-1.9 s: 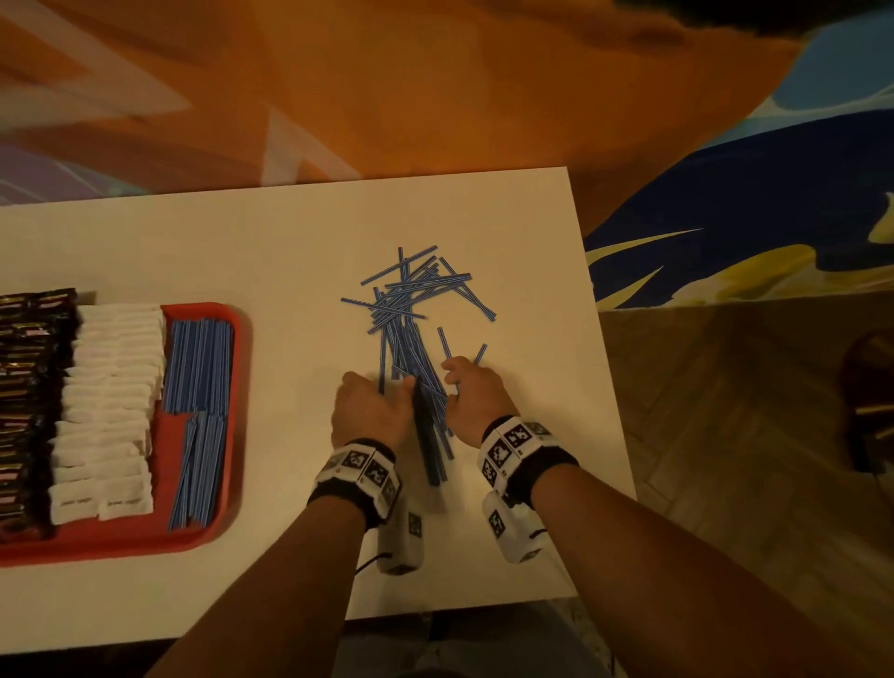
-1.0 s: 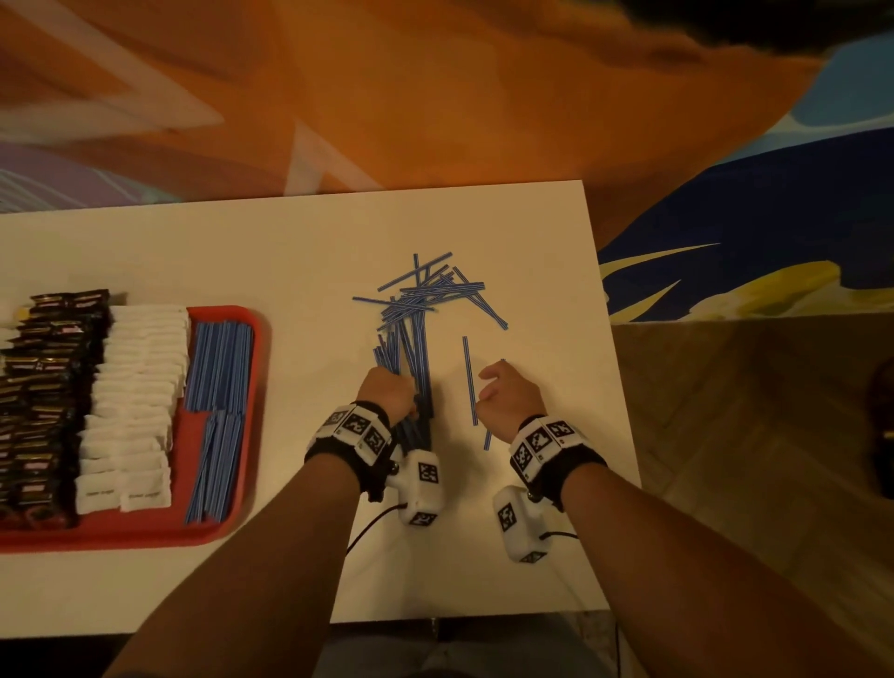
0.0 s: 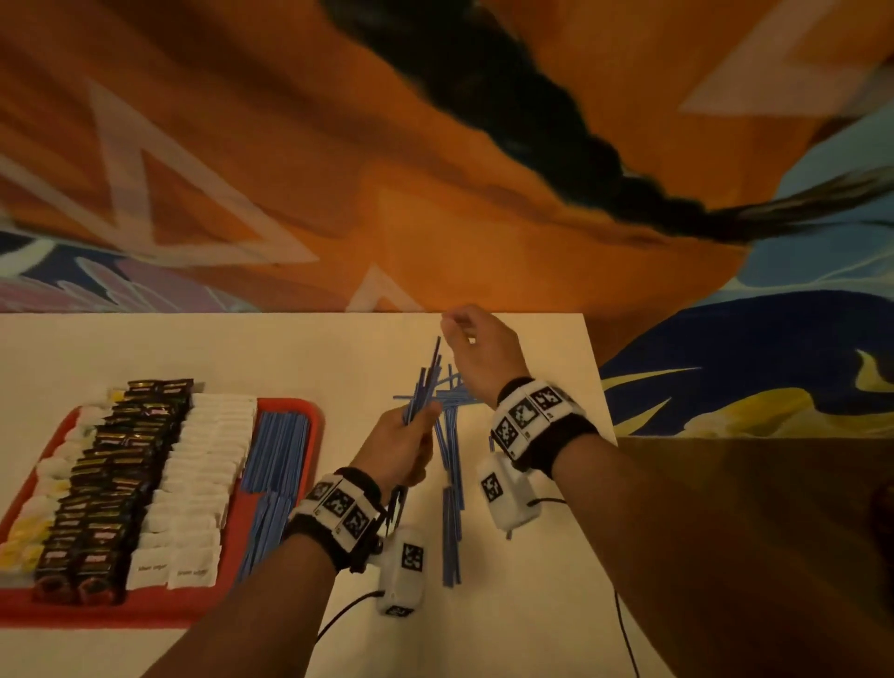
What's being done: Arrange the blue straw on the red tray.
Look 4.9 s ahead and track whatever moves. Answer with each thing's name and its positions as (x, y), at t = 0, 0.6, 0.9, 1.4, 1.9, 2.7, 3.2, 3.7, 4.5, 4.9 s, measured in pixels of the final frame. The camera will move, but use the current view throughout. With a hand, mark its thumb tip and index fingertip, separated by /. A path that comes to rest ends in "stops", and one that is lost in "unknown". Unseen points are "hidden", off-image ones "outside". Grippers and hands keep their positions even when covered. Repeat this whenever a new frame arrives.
bunch of blue straws: (415, 419) (231, 205) outside hidden hidden hidden hidden hidden hidden hidden
left hand: (436, 402)/(416, 429) (251, 108)/(235, 174) outside unknown
right hand: (446, 317)/(443, 319) (294, 96)/(299, 127) outside/(120, 73) unknown

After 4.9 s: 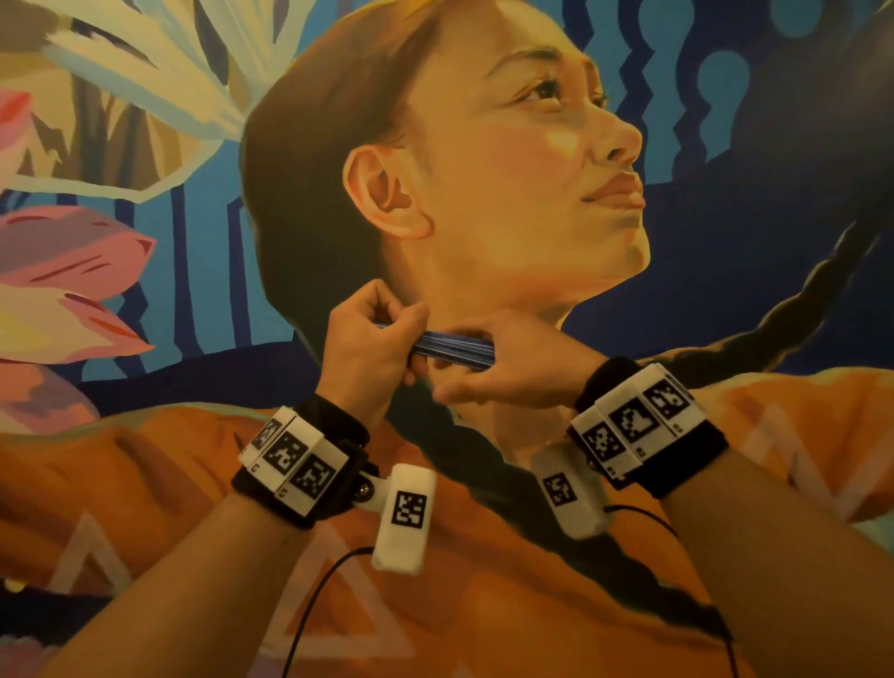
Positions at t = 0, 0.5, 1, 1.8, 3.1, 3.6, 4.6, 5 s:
bunch of blue straws: (440, 345) (452, 351) (444, 392) (389, 670) outside outside hidden hidden
left hand: (423, 302)/(408, 316) (431, 310)/(421, 325) (431, 353)/(415, 368) (396, 658)/(405, 657) outside outside outside outside
right hand: (432, 386)/(429, 358) (436, 380)/(438, 330) (465, 409)/(474, 410) outside/(405, 666) outside outside outside outside

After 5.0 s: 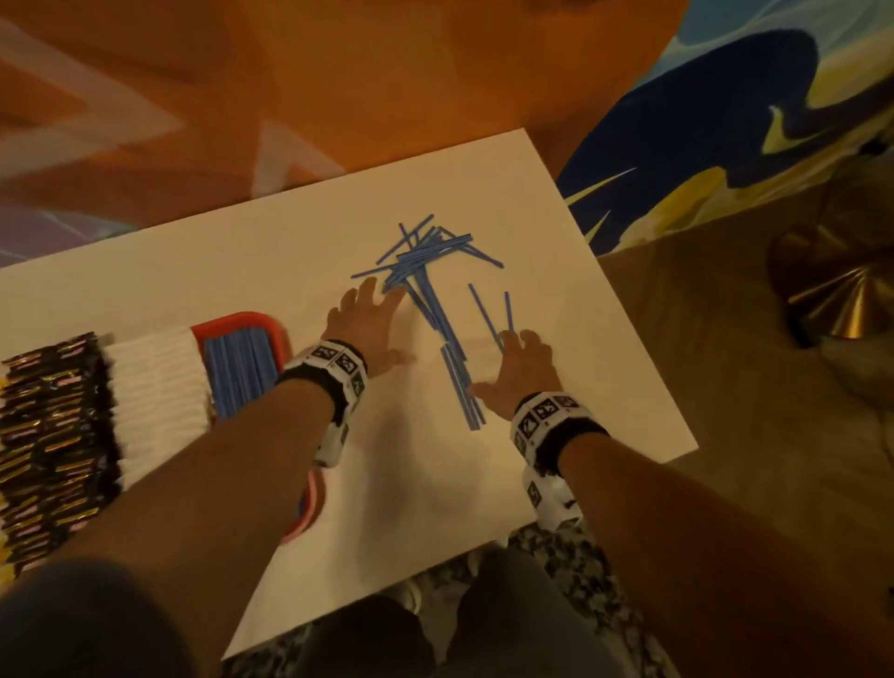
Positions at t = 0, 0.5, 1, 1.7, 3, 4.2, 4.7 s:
bunch of blue straws: (423, 256) (443, 257) (445, 283) (448, 341) (430, 310) (311, 190) (207, 100)
left hand: (412, 357)/(398, 283) (430, 322)/(443, 251) (421, 323)/(439, 254) (439, 334)/(461, 323) (433, 316)/(436, 326) (322, 119)/(306, 166) outside/(197, 90)
right hand: (472, 386)/(506, 332) (472, 362)/(469, 326) (491, 323)/(500, 273) (488, 363)/(473, 345) (532, 316)/(517, 294) (392, 167)/(386, 215) (300, 158)/(264, 246)

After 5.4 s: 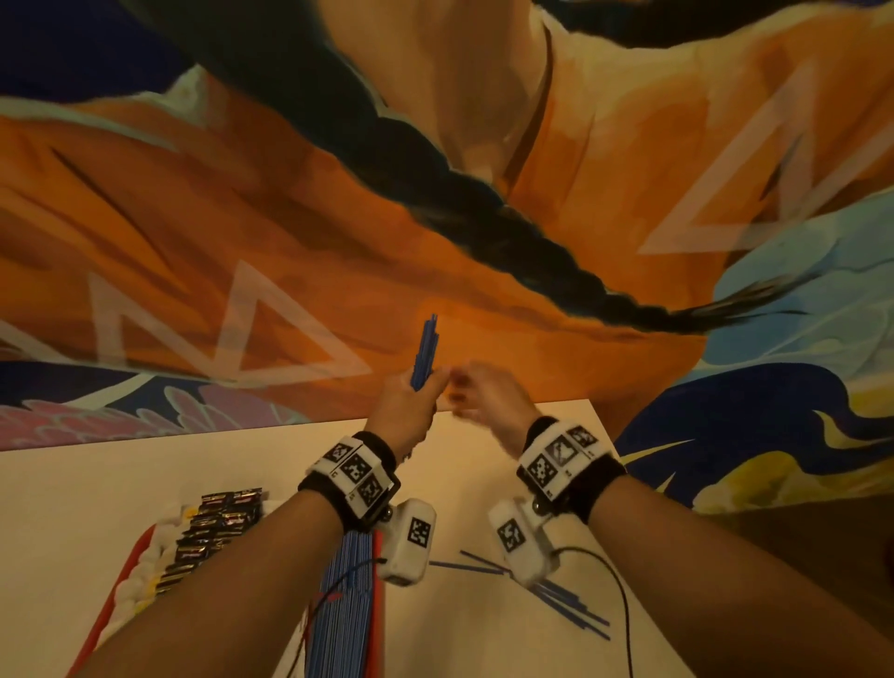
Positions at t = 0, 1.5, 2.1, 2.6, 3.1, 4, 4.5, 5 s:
bunch of blue straws: (420, 377) (436, 362) (450, 360) (439, 364) (411, 381) (337, 475) (327, 574) (334, 635)
left hand: (446, 365)/(426, 396) (432, 366)/(434, 353) (445, 357)/(445, 351) (437, 361)/(434, 360) (377, 357)/(374, 377) (325, 437)/(322, 460) (340, 573)/(345, 578) (341, 628)/(318, 628)
right hand: (459, 356)/(444, 380) (465, 364)/(479, 369) (496, 268)/(463, 292) (449, 406)/(438, 389) (411, 396)/(408, 376) (354, 500)/(369, 505) (351, 622)/(358, 581) outside/(361, 649)

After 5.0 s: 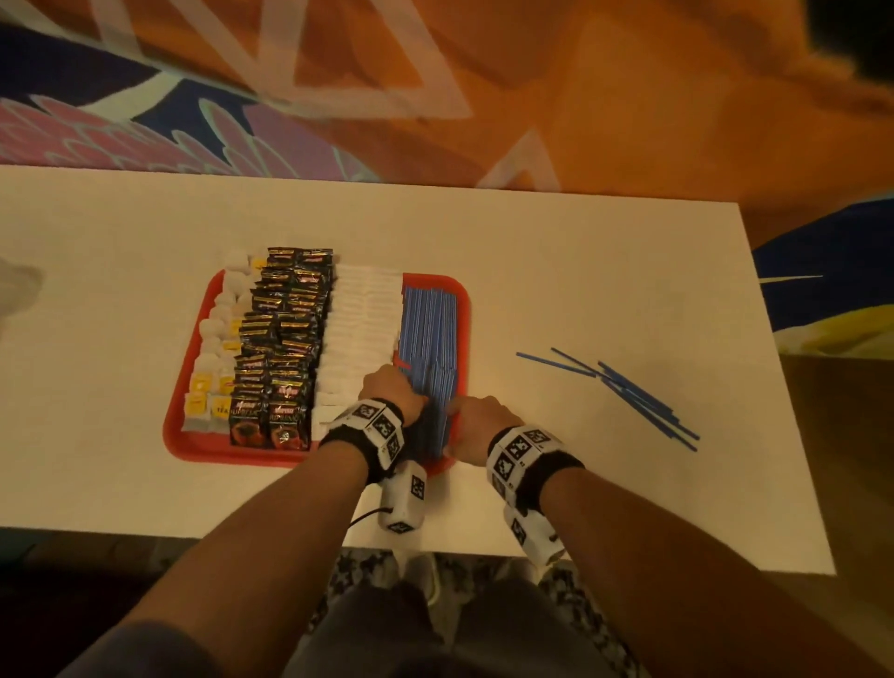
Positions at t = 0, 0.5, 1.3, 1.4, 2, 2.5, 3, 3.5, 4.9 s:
small bunch of blue straws: (634, 396) (634, 396) (634, 396) (634, 396) (624, 387) (624, 396) (625, 400) (620, 404) (600, 420)
left hand: (427, 395)/(402, 391) (408, 399)/(393, 398) (420, 318)/(403, 320) (419, 324)/(403, 320) (517, 346)/(530, 330) (572, 380)/(589, 368) (591, 393)/(602, 367) (592, 435)/(569, 408) (602, 422)/(598, 407)
right hand: (447, 451)/(449, 416) (450, 450)/(452, 421) (479, 420)/(485, 408) (479, 414)/(485, 404) (622, 412)/(620, 403) (658, 415)/(654, 398) (669, 416)/(664, 397) (659, 407)/(649, 403) (660, 428)/(658, 419)

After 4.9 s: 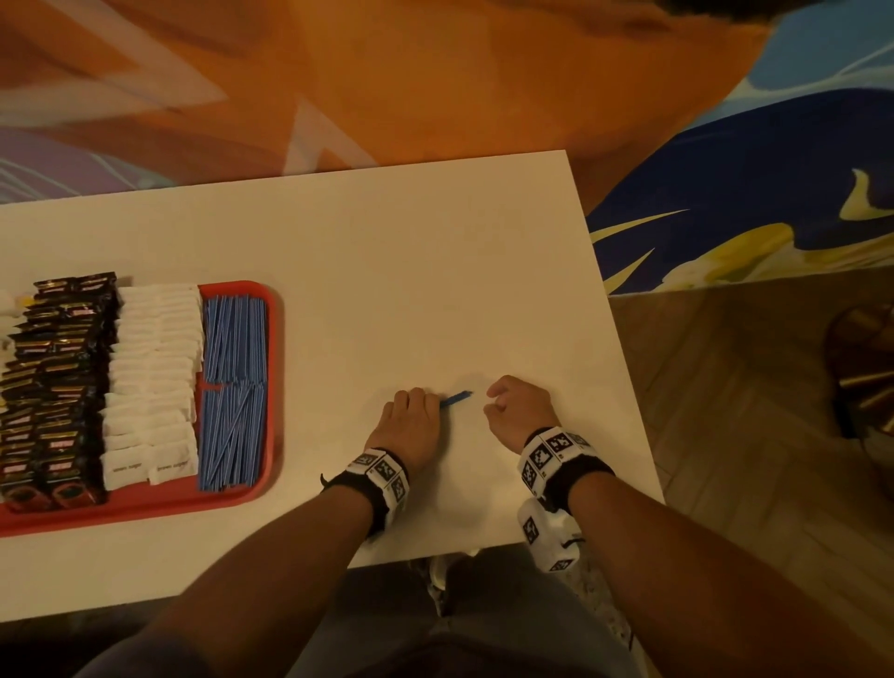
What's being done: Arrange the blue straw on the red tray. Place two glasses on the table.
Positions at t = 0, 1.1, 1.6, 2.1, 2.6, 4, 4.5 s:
small bunch of blue straws: (436, 405) (198, 393) (195, 434) hidden hidden hidden hidden
red tray with packets and straws: (109, 401) (109, 401) (109, 401) (109, 401) (109, 401) (110, 411) (76, 388)
left hand: (426, 410)/(430, 393) (251, 380)/(257, 390) (198, 433)/(195, 429) (203, 430)/(204, 410) (202, 470)/(213, 431) outside unknown
right hand: (488, 404)/(488, 395) (292, 357)/(271, 331) (271, 405)/(257, 397) (235, 424)/(250, 398) (224, 473)/(223, 410) (231, 471)/(280, 451) (219, 441)/(198, 459)

